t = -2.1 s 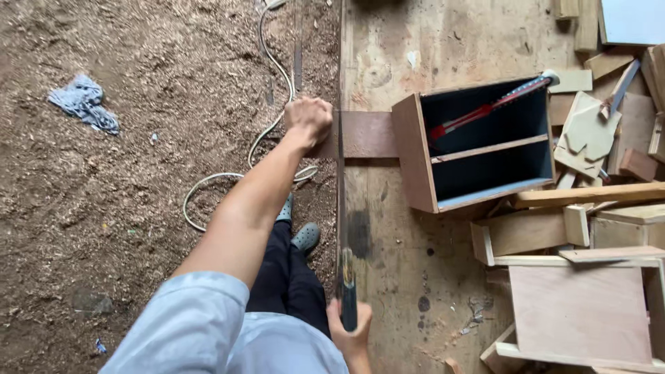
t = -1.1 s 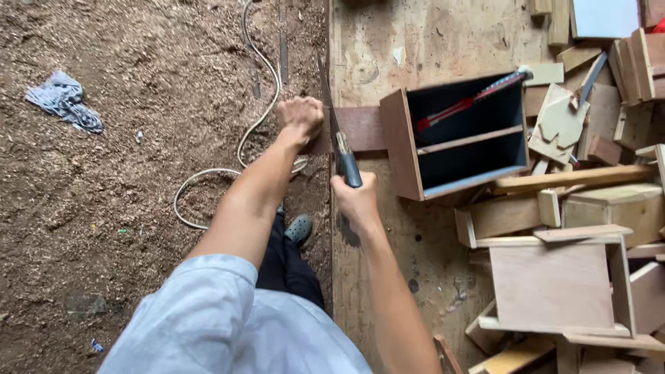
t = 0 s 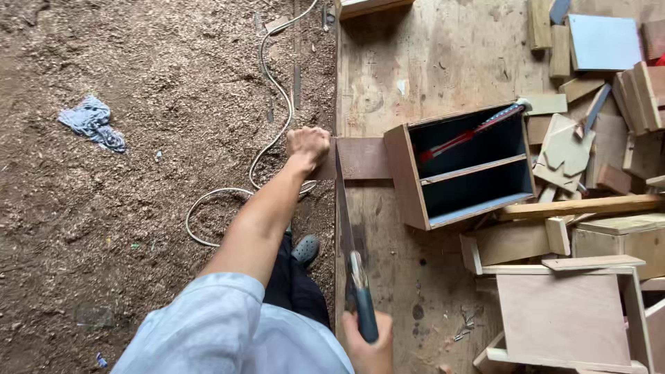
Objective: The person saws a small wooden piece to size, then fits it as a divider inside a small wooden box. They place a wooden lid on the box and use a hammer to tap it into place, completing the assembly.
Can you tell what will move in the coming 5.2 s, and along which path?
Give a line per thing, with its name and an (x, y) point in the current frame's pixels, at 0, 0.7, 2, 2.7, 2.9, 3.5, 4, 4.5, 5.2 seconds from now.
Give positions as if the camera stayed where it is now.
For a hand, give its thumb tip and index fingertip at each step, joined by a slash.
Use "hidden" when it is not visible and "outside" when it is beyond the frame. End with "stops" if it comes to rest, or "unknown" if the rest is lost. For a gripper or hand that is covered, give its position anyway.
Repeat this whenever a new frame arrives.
hand saw with dark handle: (351, 239) (350, 230) (346, 202) (354, 231) (342, 164) (346, 191) (352, 235) (343, 181) (343, 191)
right hand: (345, 306)/(355, 310) (348, 299)/(354, 313) (347, 261)/(352, 274) (353, 302)/(361, 319) (343, 216)/(346, 229) (346, 248)/(350, 263) (349, 306)/(355, 323) (339, 238)/(343, 253) (335, 254)/(341, 270)

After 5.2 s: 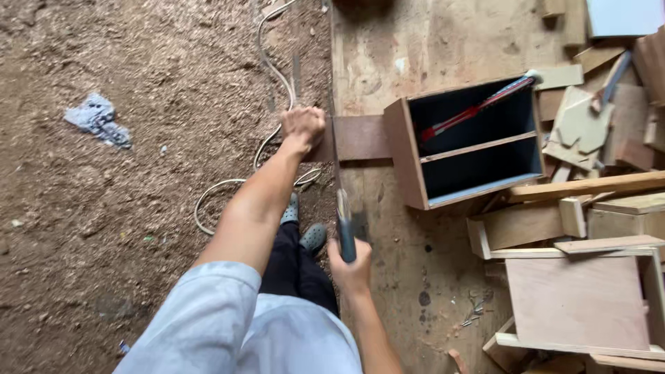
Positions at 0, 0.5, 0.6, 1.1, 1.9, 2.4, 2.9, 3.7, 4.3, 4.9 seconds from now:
hand saw with dark handle: (339, 179) (335, 155) (335, 164) (338, 147) (337, 156) (343, 192) (349, 217) (354, 201) (355, 198) (348, 207)
small gray-faced plywood divider: (316, 141) (312, 140) (312, 138) (315, 143) (314, 144) (309, 141) (317, 141) (318, 164) (314, 153) (311, 172)
left hand: (314, 110)/(309, 128) (312, 110)/(309, 127) (313, 109)/(309, 127) (316, 109)/(309, 127) (316, 107)/(309, 128) (319, 155)/(309, 128) (313, 140)/(310, 131) (320, 164)/(320, 163) (305, 153)/(309, 153) (309, 165)/(298, 189)
right hand: (332, 244)/(340, 260) (330, 219)/(337, 232) (331, 232)/(337, 248) (335, 207)/(340, 220) (338, 217)/(343, 233) (345, 249)/(348, 258) (347, 278)/(351, 294) (356, 258)/(360, 272) (361, 257)/(360, 268) (352, 261)/(354, 274)

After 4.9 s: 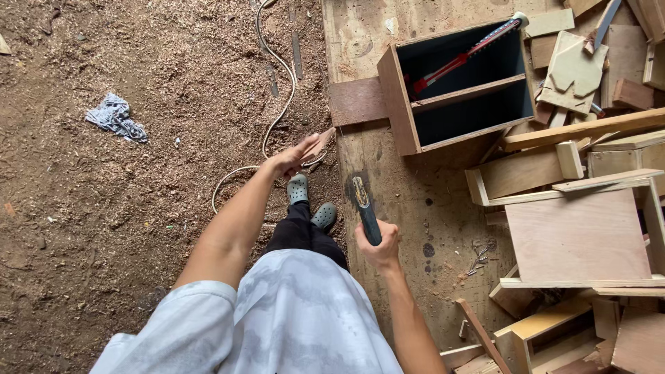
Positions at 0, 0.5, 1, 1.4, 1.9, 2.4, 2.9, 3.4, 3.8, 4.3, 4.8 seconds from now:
hand saw with dark handle: (352, 171) (344, 167) (338, 167) (335, 177) (332, 168) (353, 162) (387, 165) (404, 154) (389, 92) (386, 78) (400, 94)
small gray-faced plywood divider: (315, 146) (314, 151) (316, 144) (312, 142) (306, 129) (313, 152) (355, 150) (348, 108) (345, 85) (348, 84) (352, 84)
left hand: (313, 139)/(304, 165) (318, 150)/(315, 160) (315, 148)/(314, 151) (311, 149)/(308, 149) (304, 138)/(299, 139) (318, 153)/(309, 143) (357, 155)/(353, 111) (353, 139)/(356, 87) (358, 105)/(349, 70) (354, 82)/(352, 57) (358, 83)/(354, 55)
right hand: (359, 224)/(362, 237) (359, 226)/(361, 239) (355, 231)/(358, 246) (355, 241)/(359, 255) (352, 235)/(357, 246) (369, 241)/(374, 258) (382, 238)/(385, 256) (387, 229)/(391, 244) (374, 190)/(380, 206) (374, 181)/(379, 196) (374, 190)/(376, 203)

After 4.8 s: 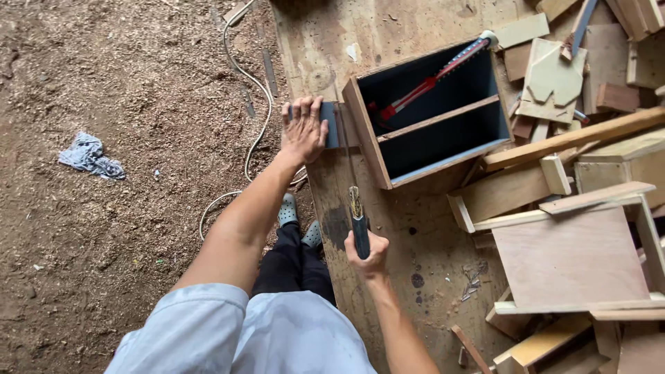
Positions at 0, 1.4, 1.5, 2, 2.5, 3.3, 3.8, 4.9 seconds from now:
hand saw with dark handle: (349, 168) (487, 224) (598, 317) stops
small gray-faced plywood divider: (319, 126) (370, 191) (368, 191) (358, 185) (352, 181) (348, 177) (354, 186) (479, 218)
red claw hammer: (433, 80) (433, 80) (433, 80) (433, 80) (433, 80) (433, 80) (433, 80) (460, 145)
left hand: (325, 124)/(317, 96) (374, 182)/(378, 171) (374, 185)/(377, 173) (362, 185)/(369, 170) (357, 178)/(361, 168) (357, 173)/(362, 162) (369, 176)/(374, 167) (459, 160)/(447, 153)
right hand: (352, 235)/(356, 247) (387, 239)/(399, 225) (393, 216)/(401, 203) (375, 181)/(379, 179) (367, 174)/(376, 177) (371, 170)/(372, 162) (400, 163)/(394, 163) (483, 230)/(481, 225)

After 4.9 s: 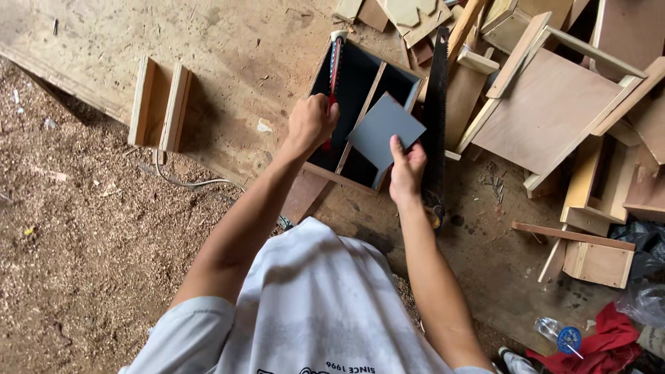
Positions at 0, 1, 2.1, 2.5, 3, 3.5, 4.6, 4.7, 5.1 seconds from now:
small gray-faced plywood divider: (387, 131) (388, 160) (415, 143) (354, 106) (337, 135) (338, 119) (340, 136) stops
wooden box with dark compartments: (362, 116) (362, 116) (350, 119) (342, 147) (348, 161) stops
red claw hammer: (332, 96) (248, 55) (258, 85) stops
left hand: (336, 107)/(327, 110) (217, 52)/(233, 56) (293, 135)/(292, 112) (286, 154)/(287, 146) (329, 139)/(331, 106) (313, 130)/(318, 104) (325, 136)/(328, 126) stops
right hand: (395, 137)/(396, 133) (399, 167)/(397, 162) (424, 156)/(442, 140) (364, 118)/(372, 107) (342, 138)/(348, 131) (347, 127)/(352, 113) (349, 152)/(359, 138) (350, 150)/(356, 141) (349, 151)/(354, 144)

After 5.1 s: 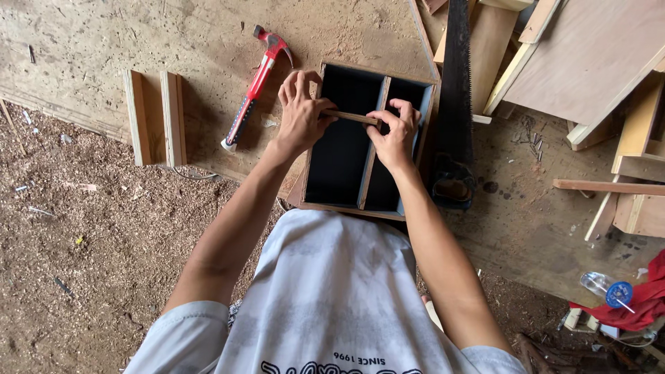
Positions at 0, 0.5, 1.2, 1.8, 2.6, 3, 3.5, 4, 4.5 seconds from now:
small gray-faced plywood divider: (351, 116) (352, 116) (349, 116) (352, 125) (350, 128) (348, 128) (344, 127) (353, 103) (364, 91)
reddish-brown plywood piece: (296, 192) (296, 192) (296, 192) (296, 192) (296, 192) (296, 192) (296, 192) (293, 183) (269, 126)
wooden box with dark compartments: (370, 140) (370, 140) (370, 140) (370, 140) (370, 140) (370, 140) (370, 140) (367, 116) (371, 105)
left hand: (336, 123)/(336, 112) (337, 121)/(336, 109) (336, 120)/(337, 105) (336, 129)/(338, 116) (335, 130)/(335, 119) (332, 132)/(332, 120) (329, 142)/(305, 102) (299, 184)/(288, 146) (289, 147)/(255, 115)
right hand: (368, 126)/(371, 117) (367, 125)/(371, 115) (365, 129)/(372, 109) (367, 138)/(374, 122) (366, 142)/(370, 127) (366, 137)/(370, 127) (361, 135)/(366, 128) (365, 115)/(370, 117) (373, 108)/(379, 110)

